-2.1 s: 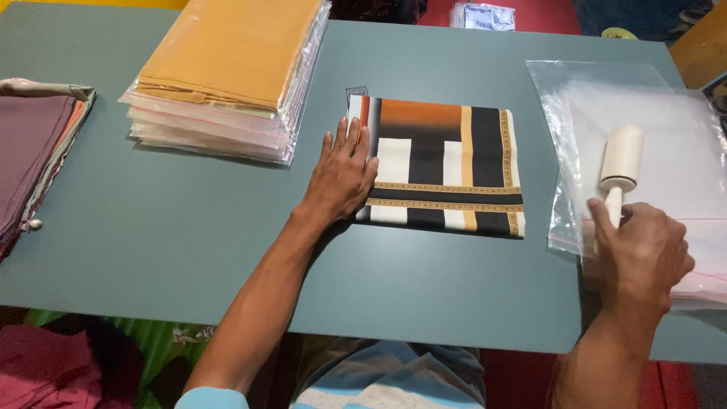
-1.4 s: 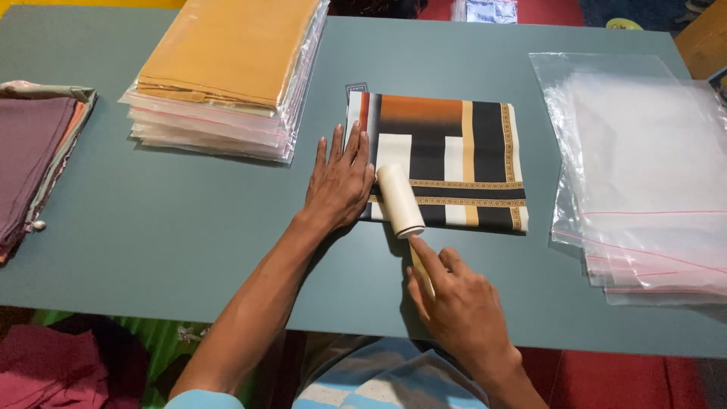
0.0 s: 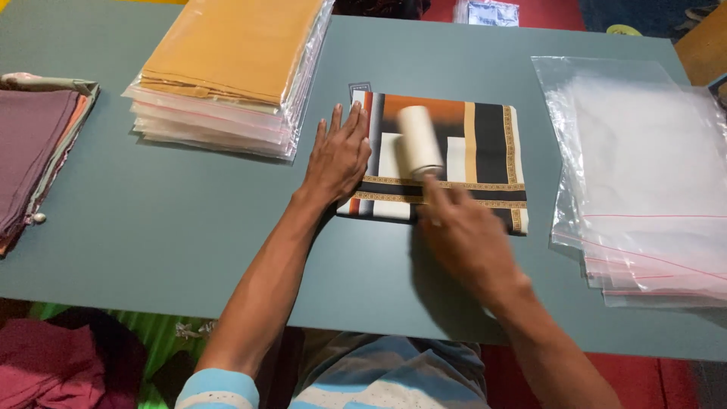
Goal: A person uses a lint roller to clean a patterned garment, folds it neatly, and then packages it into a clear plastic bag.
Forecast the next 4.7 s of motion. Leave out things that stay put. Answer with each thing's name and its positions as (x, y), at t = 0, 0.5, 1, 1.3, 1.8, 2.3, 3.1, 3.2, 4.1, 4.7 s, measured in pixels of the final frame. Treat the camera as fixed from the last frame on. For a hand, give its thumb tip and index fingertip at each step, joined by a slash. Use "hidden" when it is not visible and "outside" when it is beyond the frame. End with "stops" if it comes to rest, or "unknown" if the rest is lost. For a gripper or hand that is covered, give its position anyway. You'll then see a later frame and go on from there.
white lint roller: (425, 159) (514, 154) (426, 134) (540, 132) (463, 156) (398, 184) (398, 226) (413, 225) (366, 205) (387, 147)
left hand: (364, 143)/(365, 113) (364, 145)/(365, 117) (365, 135)/(367, 107) (363, 131)/(365, 104) (362, 138)/(361, 111) (359, 146)/(357, 119) (367, 167)/(362, 132) (366, 167)/(362, 132) (337, 121)/(375, 107) (373, 147)/(365, 113)
right hand: (425, 218)/(425, 180) (505, 193)/(513, 163) (430, 186)/(430, 153) (533, 160)/(541, 146) (464, 209)/(463, 175) (406, 243)/(407, 201) (404, 295)/(406, 246) (422, 293)/(425, 245) (383, 269)/(380, 228) (401, 198)/(394, 167)

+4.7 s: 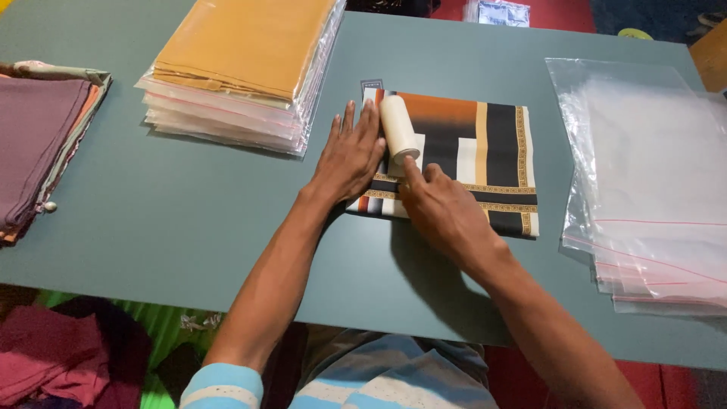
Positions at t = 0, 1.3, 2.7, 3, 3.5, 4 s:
white lint roller: (401, 143) (518, 106) (593, 174) (650, 179) stops
left hand: (384, 142)/(377, 108) (377, 114)/(375, 92) (378, 137)/(375, 107) (378, 136)/(376, 107) (379, 135)/(372, 105) (356, 111)/(361, 95)
right hand: (412, 195)/(405, 163) (502, 151)/(513, 137) (573, 217)/(590, 201) (619, 205)/(629, 200) (568, 188)/(601, 165) (370, 222)/(351, 203)

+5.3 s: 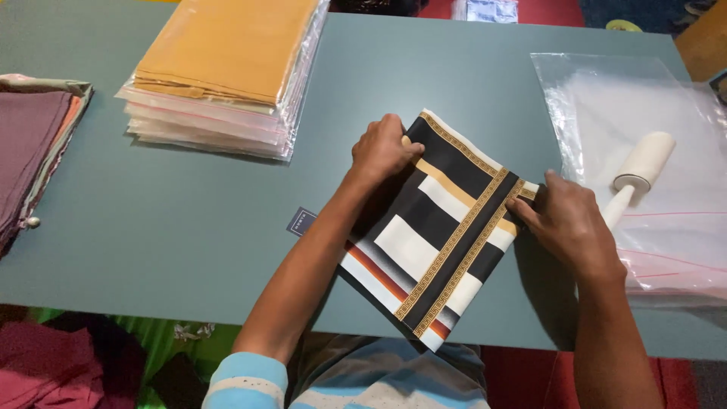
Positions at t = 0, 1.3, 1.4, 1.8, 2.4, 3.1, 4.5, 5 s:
white lint roller: (636, 177) (636, 177) (636, 177) (636, 177) (634, 165) (463, 148) (435, 196) (415, 222)
folded patterned scarf: (432, 227) (448, 165) (444, 176) (437, 192) (429, 195) stops
left hand: (417, 151)/(395, 144) (359, 182)/(390, 188) (366, 209)/(382, 207) (356, 264)/(367, 249) (389, 132)/(395, 113) (379, 142)/(383, 117) (374, 184)/(379, 151) (382, 191)/(385, 157)
right hand: (510, 201)/(546, 209) (524, 248)/(516, 222) (506, 270)/(500, 250) (508, 293)/(497, 276) (612, 192)/(643, 186) (460, 196)/(463, 168) (432, 250)/(437, 216) (420, 281)/(425, 240)

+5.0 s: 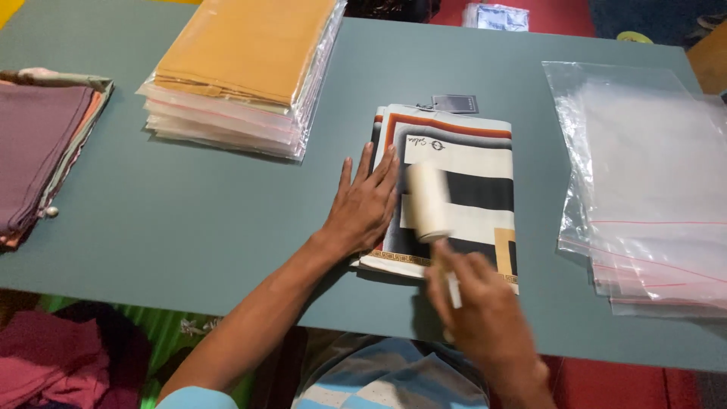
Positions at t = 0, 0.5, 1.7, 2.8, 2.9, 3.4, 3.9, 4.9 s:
white lint roller: (432, 222) (535, 239) (416, 152) (425, 267) (463, 260) (431, 198) (525, 181) (559, 156)
left hand: (394, 192)/(398, 159) (390, 195)/(393, 161) (368, 130)/(392, 104) (369, 234)/(375, 193) (368, 235)/(374, 193) (390, 178)/(398, 142) (385, 175)/(386, 134) (396, 146)/(398, 113)
right hand: (430, 282)/(437, 242) (517, 293)/(536, 267) (455, 173)/(441, 161) (433, 331)/(436, 298) (464, 321)/(470, 289) (426, 262)/(433, 225) (523, 227)/(527, 208) (547, 195)/(558, 171)

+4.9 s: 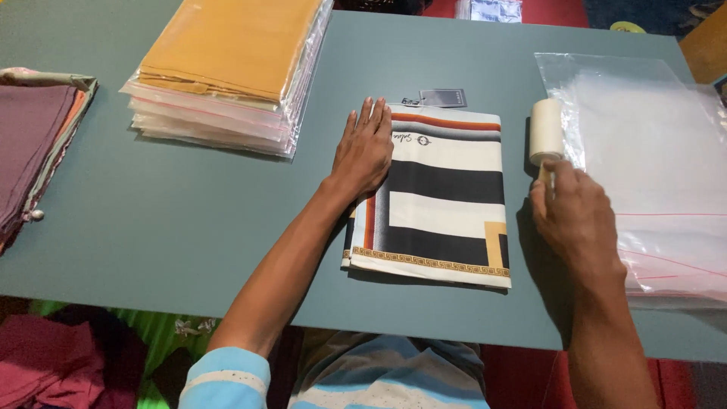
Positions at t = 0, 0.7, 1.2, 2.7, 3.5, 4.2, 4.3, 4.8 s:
white lint roller: (546, 148) (521, 143) stops
clear plastic zip bag: (651, 157) (651, 157) (651, 157) (632, 153) (614, 113) (424, 78) (411, 77) (413, 73)
left hand: (386, 141)/(388, 107) (394, 144)/(393, 116) (394, 143)/(393, 117) (416, 153)/(416, 118) (413, 138)/(421, 113) (383, 132)/(394, 125) (377, 126)/(383, 120) (359, 120)/(371, 108)
right hand: (538, 187)/(549, 162) (462, 115)/(457, 98) (445, 115)/(446, 91) (638, 244)/(627, 213) (600, 137)/(593, 128) (470, 138)/(454, 119) (480, 139)/(467, 118) (490, 139)/(484, 119)

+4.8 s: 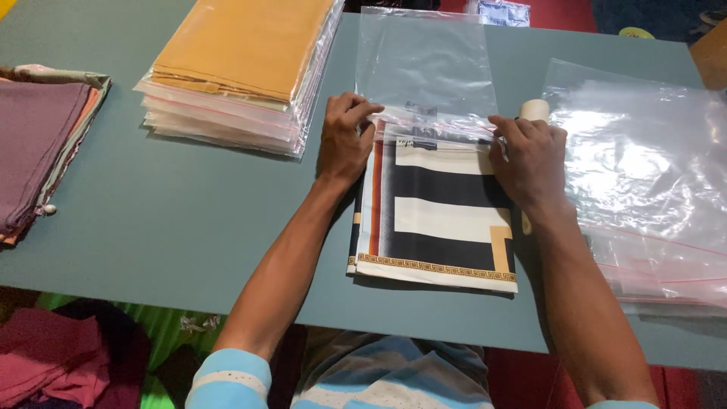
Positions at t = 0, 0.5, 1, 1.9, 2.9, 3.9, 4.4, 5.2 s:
white lint roller: (534, 112) (546, 156) (663, 132) (648, 165) stops
folded patterned scarf: (435, 199) (435, 199) (435, 199) (435, 199) (434, 203) (436, 210) (441, 206) (444, 211)
clear plastic zip bag: (426, 77) (426, 77) (425, 77) (425, 77) (414, 59) (411, 61) (425, 65) (425, 71)
left hand: (369, 122)/(382, 110) (353, 121)/(363, 118) (356, 123)/(364, 120) (372, 121)/(387, 106) (386, 130)/(371, 85) (359, 112)/(372, 72) (379, 131)/(393, 99) (447, 139)/(453, 128)
right hand: (499, 143)/(494, 124) (503, 165)/(530, 124) (648, 157)/(679, 132) (454, 168)/(460, 170) (486, 146)/(509, 145) (487, 162)/(470, 156) (507, 149)/(503, 140) (506, 141)/(492, 141)

